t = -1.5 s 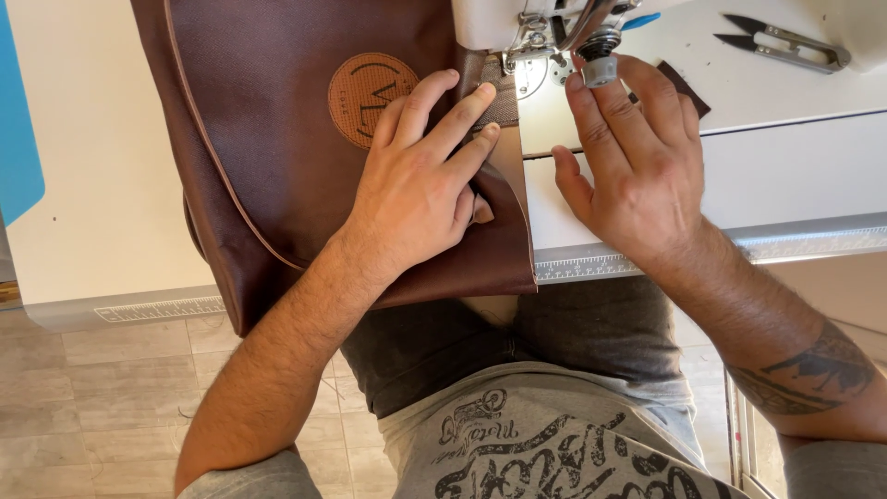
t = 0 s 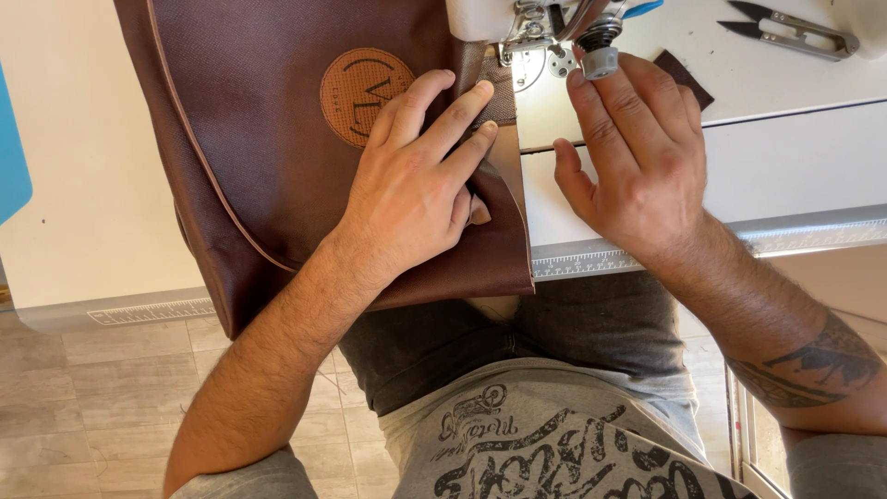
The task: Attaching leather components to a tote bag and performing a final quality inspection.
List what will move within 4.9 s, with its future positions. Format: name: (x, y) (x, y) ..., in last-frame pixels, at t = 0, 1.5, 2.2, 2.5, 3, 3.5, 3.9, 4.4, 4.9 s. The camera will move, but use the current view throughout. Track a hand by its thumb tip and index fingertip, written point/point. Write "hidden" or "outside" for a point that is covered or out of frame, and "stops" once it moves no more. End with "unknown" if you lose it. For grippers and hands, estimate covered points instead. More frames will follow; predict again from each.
brown leather tote bag: (322, 114) (321, 98) (320, 94) (321, 90) (312, 89) (312, 88) (311, 86) (306, 83) (303, 82)
left hand: (466, 193)/(487, 125) (464, 175)/(484, 111) (461, 170)/(491, 93) (462, 161)/(495, 86) (464, 147)/(492, 81) (455, 135)/(489, 76) (444, 126)/(489, 71) (440, 119)/(486, 64) (438, 117)/(484, 62)
right hand: (565, 127)/(574, 73) (555, 136)/(547, 114) (530, 130)/(517, 113) (535, 131)/(520, 113) (548, 137)/(529, 118) (565, 132)/(551, 103) (579, 127)/(579, 77) stops

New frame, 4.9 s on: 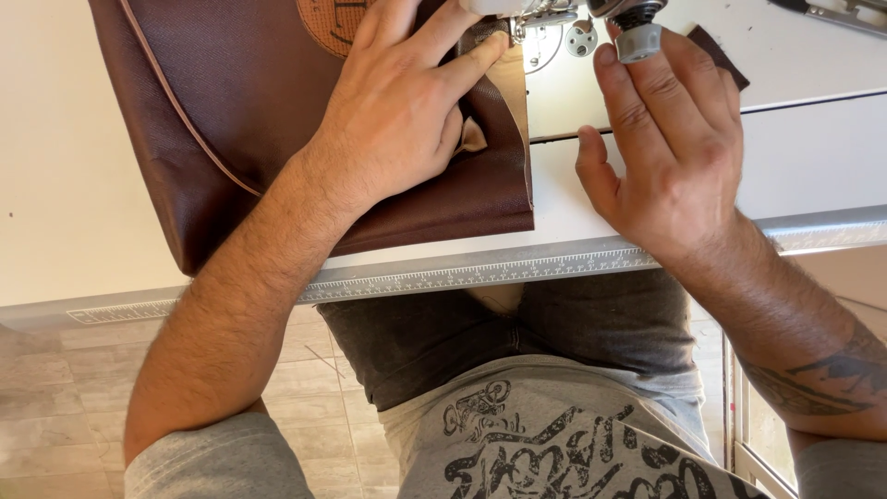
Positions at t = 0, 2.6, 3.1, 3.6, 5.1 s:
brown leather tote bag: (288, 62) (276, 15) (217, 94) (151, 191) (220, 186)
metal thread snips: (837, 11) (837, 11) (837, 11) (837, 11) (463, 169)
left hand: (441, 103)/(493, 40) (424, 115)/(421, 101) (364, 196)/(338, 191) (315, 223)/(320, 195) (412, 68)/(404, 87)
right hand: (594, 115)/(601, 53) (868, 135)/(878, 110) unknown

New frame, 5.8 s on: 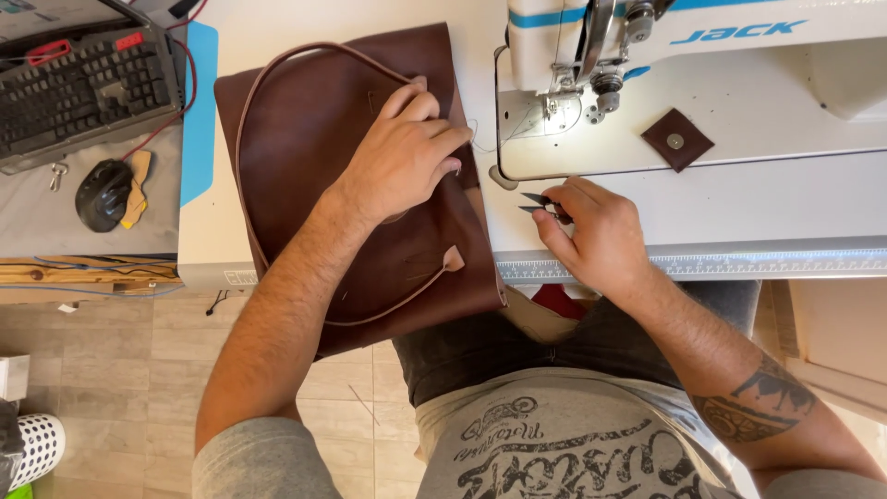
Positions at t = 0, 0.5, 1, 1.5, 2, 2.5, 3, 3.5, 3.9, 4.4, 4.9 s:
brown leather tote bag: (353, 187) (332, 210) (335, 211) (331, 211) (334, 214) (334, 214) (334, 214) (331, 207) stops
metal thread snips: (552, 208) (550, 209) (529, 209) (479, 183) (477, 182) (470, 180) (478, 168) (507, 178) (502, 184) (530, 166) (534, 165)
left hand: (459, 164)/(464, 140) (450, 220)/(444, 199) (435, 171)/(436, 178) (429, 170)/(431, 178) (422, 161)/(424, 157) (422, 163)/(424, 161) (418, 169)/(418, 168) (449, 186)/(449, 192) (425, 172)/(437, 180) (434, 201)/(440, 165) (428, 166)/(465, 140)
right hand: (540, 210)/(550, 199) (537, 211)/(548, 200) (517, 210)/(535, 202) (468, 185)/(498, 189) (472, 191)/(488, 179) (465, 194)/(485, 183) (470, 176)/(499, 183) (496, 177)/(514, 171) (491, 187)/(509, 180) (518, 161)/(527, 161) (520, 160)/(526, 160)

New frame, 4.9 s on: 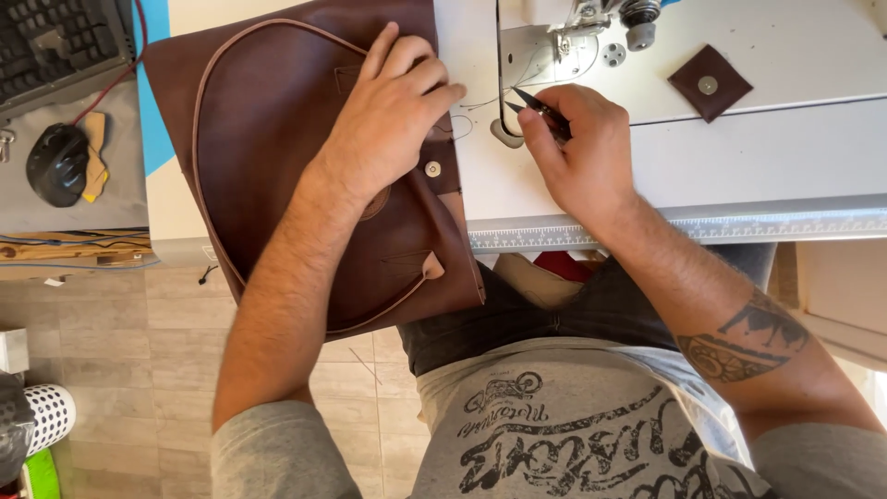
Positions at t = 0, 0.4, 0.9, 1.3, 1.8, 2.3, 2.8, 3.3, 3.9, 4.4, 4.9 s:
brown leather tote bag: (316, 166) (300, 176) (290, 223) (293, 229) (291, 233) (303, 225) (324, 194) (341, 185) (327, 193) (323, 216) (299, 252)
metal thread snips: (547, 116) (545, 127) (498, 242) (495, 248) (495, 250) (515, 224) (646, 182) (818, 40) (843, 49) stops
square leather tab with metal snap: (710, 83) (710, 83) (710, 83) (710, 83) (710, 83) (710, 83) (710, 83) (710, 83) (659, 139) (612, 168) (624, 156)
left hand: (421, 121)/(463, 88) (399, 117)/(398, 147) (415, 242)/(425, 245) (433, 245)/(433, 248) (438, 245)/(431, 249) (413, 238)/(433, 229) (440, 104)/(446, 117) (463, 190)/(461, 176) (529, 257)/(466, 217) (493, 271)/(460, 213) (331, 304)/(334, 286)
right hand: (529, 111)/(535, 110) (528, 118)/(533, 121) (489, 242)/(492, 249) (480, 249)/(482, 258) (476, 249)/(482, 257) (515, 225)/(506, 243) (626, 184)/(625, 167) (770, 90)/(825, 26) (647, 149)/(673, 162) (603, 177)/(627, 164) (624, 167)/(644, 176)

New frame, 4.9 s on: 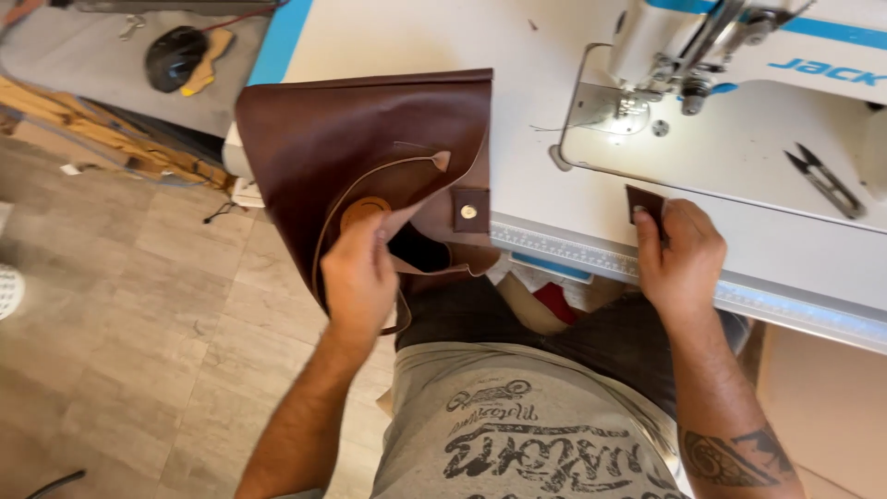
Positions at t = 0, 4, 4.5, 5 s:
brown leather tote bag: (371, 180) (549, 382) (563, 384) (563, 379)
square leather tab with metal snap: (644, 207) hidden outside (574, 441)
left hand: (377, 233)/(386, 218) (349, 420)/(359, 419) (383, 433)/(423, 411) (367, 377)/(380, 400)

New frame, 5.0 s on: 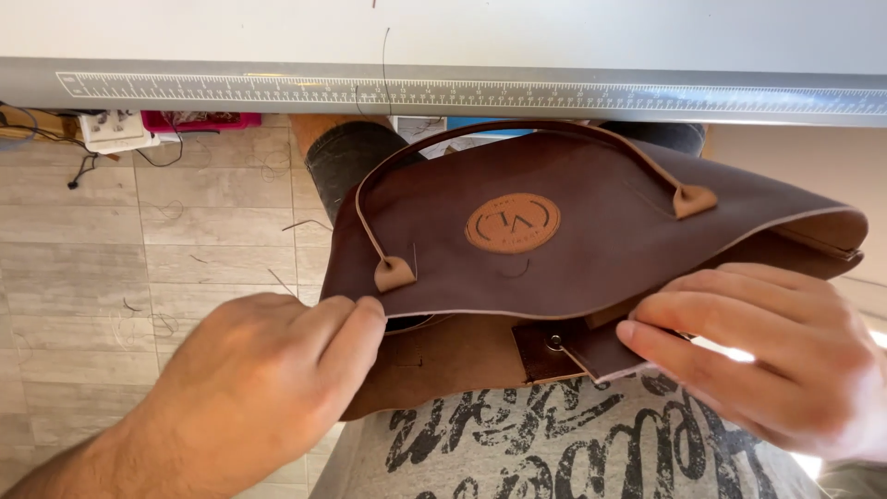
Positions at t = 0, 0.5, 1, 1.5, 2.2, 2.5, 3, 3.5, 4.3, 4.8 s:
brown leather tote bag: (561, 263) (539, 257) (549, 260) (569, 256) (570, 240) (570, 231) (553, 218) (545, 217) (543, 215) (546, 223)
square leather tab with metal snap: (610, 352) (571, 281) (562, 209) (569, 198) (543, 134) (526, 102) (508, 103) (497, 103) (495, 110) (492, 90)
left hand: (311, 338)/(338, 362) (310, 313)/(326, 352) (497, 242)/(502, 133) (515, 188)/(483, 223) (523, 132)/(472, 132) (486, 95)/(432, 95) (488, 89)/(451, 91) (455, 80)/(432, 91) (436, 66)/(428, 89) (458, 87)/(459, 48)
right hand: (649, 350)/(632, 328) (583, 264)/(609, 272) (569, 204)/(601, 208) (575, 203)/(610, 195) (602, 129)/(603, 107) (598, 74)/(589, 69) (566, 99)/(567, 90) (552, 85)/(563, 91) (531, 95)/(540, 101) (523, 65)/(536, 72)

